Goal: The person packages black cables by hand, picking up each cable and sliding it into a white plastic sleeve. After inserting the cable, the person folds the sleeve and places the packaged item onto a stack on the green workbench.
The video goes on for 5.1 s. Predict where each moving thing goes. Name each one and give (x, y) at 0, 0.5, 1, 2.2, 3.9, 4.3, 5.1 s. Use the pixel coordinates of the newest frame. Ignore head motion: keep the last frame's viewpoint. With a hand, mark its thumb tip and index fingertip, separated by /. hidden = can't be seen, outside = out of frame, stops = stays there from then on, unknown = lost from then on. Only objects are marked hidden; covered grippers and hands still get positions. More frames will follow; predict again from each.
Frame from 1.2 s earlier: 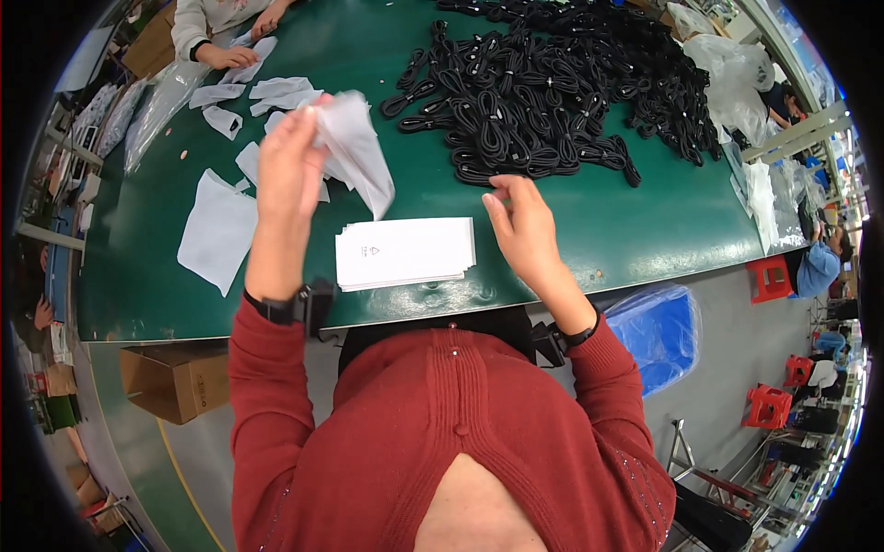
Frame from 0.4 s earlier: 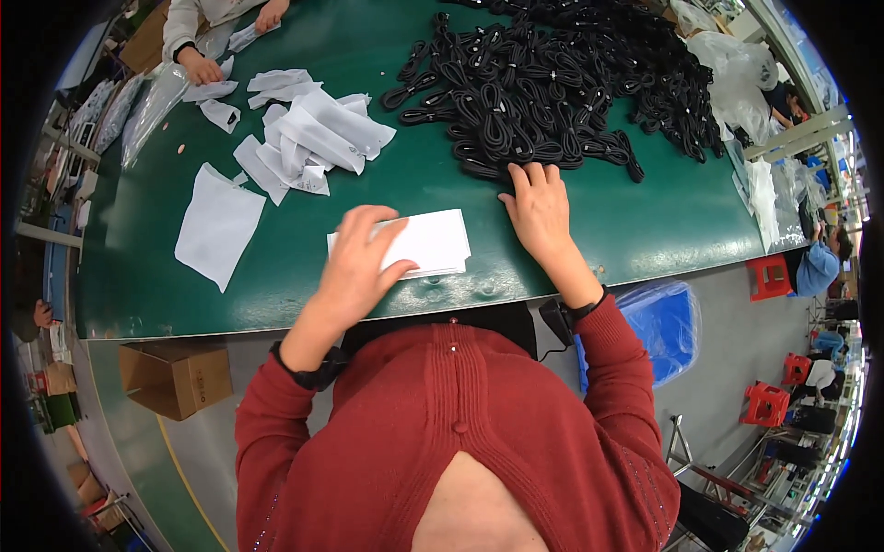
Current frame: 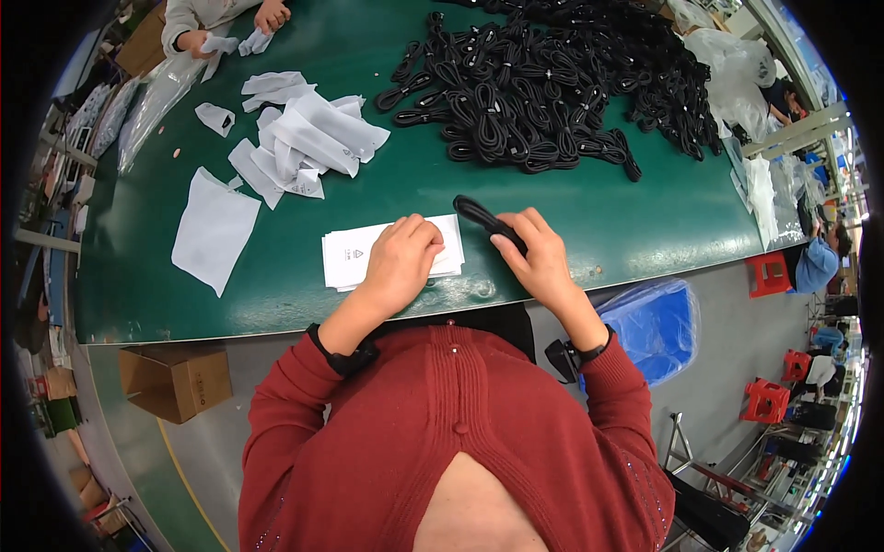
coiled black cable: (489, 224) (481, 262) (433, 206) hidden hidden hidden hidden
white plastic sleeve: (392, 250) (399, 248) (408, 214) (317, 146) hidden hidden hidden
coiled black cable: hidden hidden hidden hidden (489, 146) (493, 244) (471, 252)
left hand: (440, 248)/(433, 240) (439, 253)/(438, 250) (405, 192)/(399, 189) (421, 237)/(422, 224) (405, 224)/(401, 209) (438, 250)/(432, 246) (439, 253)/(436, 247)
right hand: (499, 237)/(504, 218) (487, 273)/(484, 258) (440, 224)/(445, 183) (508, 230)/(504, 223) (499, 164)/(507, 147) (509, 260)/(509, 239) (469, 265)/(466, 239)

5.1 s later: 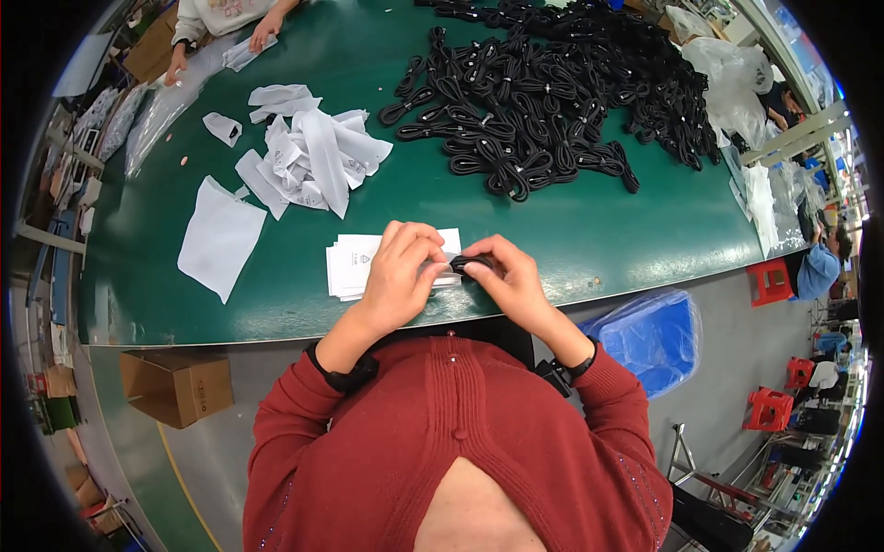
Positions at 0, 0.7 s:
white plastic sleeve: (394, 261) (344, 149)
left hand: (438, 264)/(436, 259) (420, 241)/(419, 226)
right hand: (468, 276)/(465, 251) (515, 187)/(516, 174)

